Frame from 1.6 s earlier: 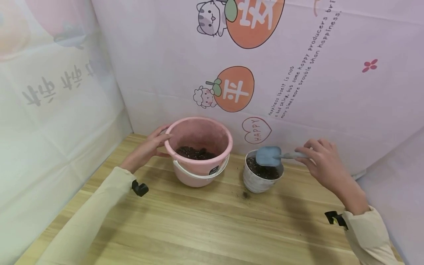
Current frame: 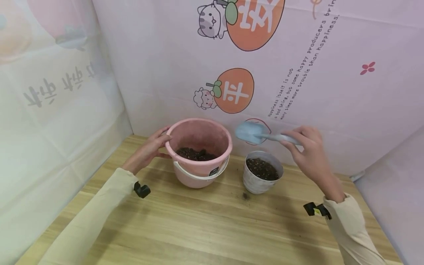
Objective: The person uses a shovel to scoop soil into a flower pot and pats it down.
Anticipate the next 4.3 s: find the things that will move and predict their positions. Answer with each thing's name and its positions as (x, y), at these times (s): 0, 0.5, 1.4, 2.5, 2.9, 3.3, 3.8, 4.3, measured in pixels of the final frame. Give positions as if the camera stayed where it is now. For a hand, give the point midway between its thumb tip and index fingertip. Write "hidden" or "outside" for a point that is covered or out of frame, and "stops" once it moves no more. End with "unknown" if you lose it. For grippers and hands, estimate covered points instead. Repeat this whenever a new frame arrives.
small blue shovel: (263, 135) (246, 131) (223, 142) (215, 158) (215, 158) (215, 158) (214, 160) (211, 163)
pink bucket with white handle: (199, 153) (199, 153) (202, 154) (203, 156) (203, 156) (204, 155) (204, 159) (206, 162)
left hand: (175, 132) (178, 132) (179, 132) (181, 132) (182, 132) (182, 132) (183, 134) (185, 135)
right hand: (285, 141) (268, 132) (233, 138) (220, 155) stops

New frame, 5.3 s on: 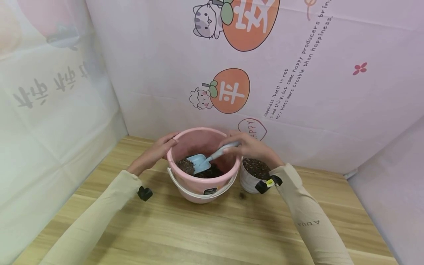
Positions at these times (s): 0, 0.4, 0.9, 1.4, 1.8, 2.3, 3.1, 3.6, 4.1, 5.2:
small blue shovel: (209, 159) (214, 154) (223, 148) (245, 141) (260, 143) (274, 151) (273, 163) (273, 161) (276, 155) (271, 162)
right hand: (225, 151) (232, 148) (242, 142) (265, 138) (281, 142) (295, 150) (291, 164) (293, 158) (300, 152) (292, 162)

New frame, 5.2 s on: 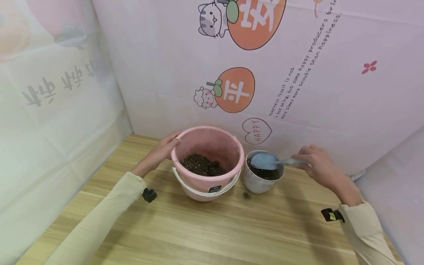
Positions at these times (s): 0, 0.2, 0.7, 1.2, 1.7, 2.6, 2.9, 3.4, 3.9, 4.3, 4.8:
small blue shovel: (276, 162) (274, 167) (277, 164) (277, 161) (276, 164) (277, 146) (271, 137) (256, 132) (235, 138) (225, 147) (216, 155)
right hand: (297, 163) (295, 167) (297, 165) (299, 163) (297, 166) (300, 149) (296, 141) (281, 133) (258, 137) (243, 143) (232, 149)

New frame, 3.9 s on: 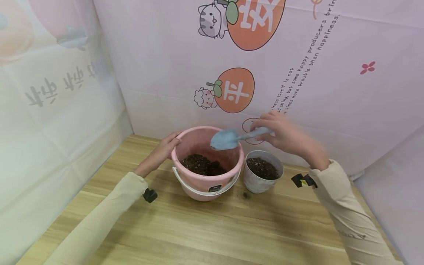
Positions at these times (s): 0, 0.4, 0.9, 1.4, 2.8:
small blue shovel: (235, 138) (224, 147) (216, 155) (213, 163) (213, 163)
right hand: (258, 137) (243, 143) (231, 149) (224, 157) (223, 157)

